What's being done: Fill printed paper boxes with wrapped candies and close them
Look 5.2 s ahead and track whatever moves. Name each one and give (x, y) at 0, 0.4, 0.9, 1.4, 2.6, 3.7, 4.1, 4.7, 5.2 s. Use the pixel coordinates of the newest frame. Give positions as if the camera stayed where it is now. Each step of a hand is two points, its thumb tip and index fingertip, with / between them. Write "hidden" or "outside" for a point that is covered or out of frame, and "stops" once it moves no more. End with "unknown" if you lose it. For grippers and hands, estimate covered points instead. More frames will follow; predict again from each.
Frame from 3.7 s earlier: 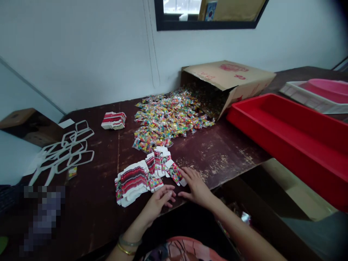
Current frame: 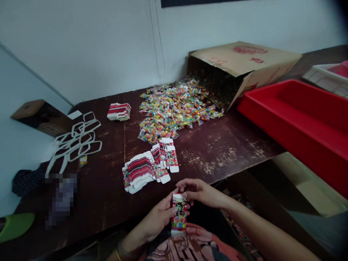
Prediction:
colorful printed paper box: (179, 213) (181, 217) (182, 218) (183, 220) (171, 222) (169, 180) (175, 185) (179, 194) (177, 191)
wrapped candy packet: hidden hidden hidden hidden (180, 159) (187, 161) (182, 170) hidden hidden
left hand: (180, 210)/(182, 191) (176, 200)/(186, 202) (179, 202)/(190, 210) (179, 208)/(189, 210) (170, 213)/(174, 195) (173, 186)/(172, 176) (180, 192)/(179, 180) (180, 186)/(187, 187) (178, 190)/(183, 181)
right hand: (183, 196)/(176, 191) (183, 201)/(175, 200) (183, 198)/(184, 200) (178, 207)/(177, 207) (181, 162)/(177, 160) (189, 177)/(186, 164) (184, 174)/(183, 172) (178, 188)/(178, 181) (182, 183)/(175, 181)

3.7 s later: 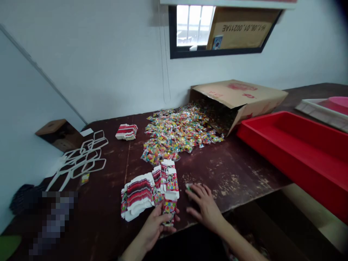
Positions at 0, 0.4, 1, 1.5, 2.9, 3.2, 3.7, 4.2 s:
colorful printed paper box: (170, 208) (175, 214) (179, 226) (177, 222) hidden hidden hidden hidden
colorful printed paper box: (172, 181) (172, 181) (172, 181) (172, 181) (166, 196) (167, 231) (175, 231) (189, 252)
wrapped candy packet: (189, 186) (183, 197) hidden hidden hidden hidden hidden hidden
left hand: (173, 215)/(173, 203) (180, 224)/(180, 208) (181, 216)/(188, 218) (178, 220)/(184, 210) (159, 206)/(170, 204) (177, 229)/(179, 224) (189, 229)/(182, 226) (187, 244)/(189, 232)
right hand: (191, 206)/(187, 190) (186, 201)/(184, 199) (178, 218)/(178, 210) (183, 212)/(176, 210) (169, 205)/(165, 201) (171, 220)/(169, 215) (179, 222)/(180, 225) (197, 227)/(198, 234)

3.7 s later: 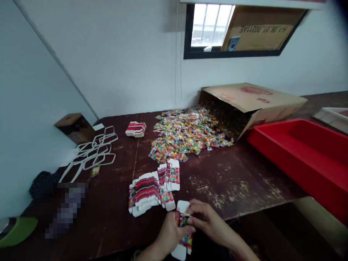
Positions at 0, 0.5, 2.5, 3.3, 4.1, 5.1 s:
colorful printed paper box: (184, 229) (198, 251) (178, 214) (192, 217) (189, 216) (225, 238)
wrapped candy packet: hidden hidden (212, 151) (192, 198) hidden hidden
left hand: (198, 229)/(190, 225) (195, 243)/(197, 232) (182, 221)/(181, 208) (196, 223)/(195, 207) (186, 203)/(194, 208) (193, 220)/(194, 207)
right hand: (188, 221)/(189, 224) (206, 228)/(206, 235) (212, 153)/(208, 150) (192, 193)/(191, 194) (198, 208)/(193, 202) (218, 232)/(211, 229)

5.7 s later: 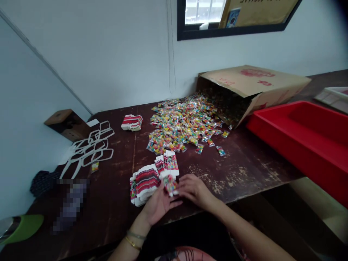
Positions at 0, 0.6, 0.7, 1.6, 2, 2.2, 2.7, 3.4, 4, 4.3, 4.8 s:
colorful printed paper box: (171, 186) (185, 212) (189, 214) (187, 239) (188, 237) (186, 232) (188, 236) (184, 238) (168, 229) (173, 190) (189, 203)
wrapped candy packet: (221, 151) (221, 151) (221, 151) (221, 151) (221, 151) (221, 151) (221, 151) (221, 151) (218, 150) (203, 197) (195, 187)
left hand: (169, 186)/(177, 185) (194, 219)/(192, 210) (196, 218)/(192, 214) (183, 222)/(187, 206) (189, 236)/(195, 215) (186, 224)/(192, 213) (185, 229)/(194, 221) (187, 235)/(191, 223) (167, 236)/(174, 232) (170, 193)/(165, 186) (194, 216)/(194, 201)
right hand: (181, 194)/(176, 192) (186, 206)/(188, 207) (194, 208)/(193, 208) (188, 213)/(189, 228) (190, 219)/(184, 217) (195, 216)/(186, 205) (190, 220)/(185, 214) (187, 221)/(182, 222) (218, 158)/(219, 151) (210, 209)/(201, 200) (197, 190)/(195, 188)

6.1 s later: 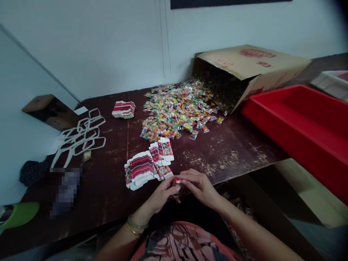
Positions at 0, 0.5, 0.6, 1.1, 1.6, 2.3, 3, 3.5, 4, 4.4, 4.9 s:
colorful printed paper box: (177, 187) (182, 193) (183, 190) hidden hidden hidden hidden hidden hidden hidden hidden
colorful printed paper box: (166, 149) (166, 149) (166, 149) (166, 149) (166, 149) (163, 147) (195, 153) (179, 177) (174, 194) (177, 188) (180, 200)
small stack of flat printed boxes: (160, 151) (160, 151) (160, 151) (160, 151) (160, 151) (157, 150) (187, 159) (191, 160) stops
left hand: (181, 188)/(184, 182) (186, 188)/(190, 186) (188, 188)/(191, 185) (173, 180)/(176, 179) (167, 173)/(174, 175) (177, 182)/(182, 182) (182, 176)/(181, 163) (180, 176)/(184, 175) (185, 193)/(184, 187) (186, 196)/(188, 184) (185, 197)/(185, 204)
right hand: (184, 183)/(176, 179) (189, 189)/(183, 182) (188, 187)/(183, 182) (183, 167)/(178, 156) (172, 164)/(169, 154) (153, 150)/(157, 139) (196, 159)/(199, 148) (179, 186)/(175, 169) (178, 185)/(180, 189) (181, 182)/(181, 184) (189, 183)/(189, 188)

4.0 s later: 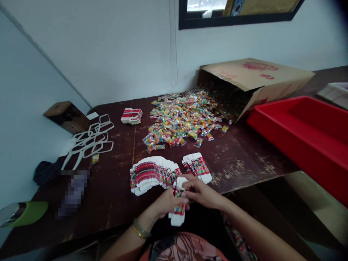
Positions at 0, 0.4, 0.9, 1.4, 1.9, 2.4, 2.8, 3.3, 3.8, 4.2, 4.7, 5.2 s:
colorful printed paper box: (179, 201) (183, 193) (184, 206) (184, 216) (187, 218) (179, 220) (178, 220) (161, 217) (181, 189) (180, 192) (181, 197) (189, 201)
wrapped candy packet: (198, 142) (198, 142) (198, 142) (198, 142) (198, 142) (198, 142) (198, 142) (203, 139) (186, 178) hidden hidden hidden
left hand: (190, 199)/(188, 194) (191, 203)/(193, 191) (190, 204)/(190, 211) (191, 217)/(189, 221) (191, 221)/(192, 225) (177, 212)/(186, 210) (178, 223)/(184, 203) (152, 221)/(157, 212) (185, 199)/(184, 186) (182, 195)/(183, 187) (178, 197)/(186, 189) (188, 202)/(195, 196)
right hand: (183, 191)/(185, 196) (186, 188)/(186, 190) (194, 190)/(194, 195) (192, 205)/(188, 205) (190, 212)/(185, 208) (178, 213)/(174, 212) (184, 223)/(173, 216) (204, 140)/(201, 138) (187, 176)/(187, 175) (187, 186)/(181, 185) (185, 202)/(176, 195) (193, 197)/(190, 193)

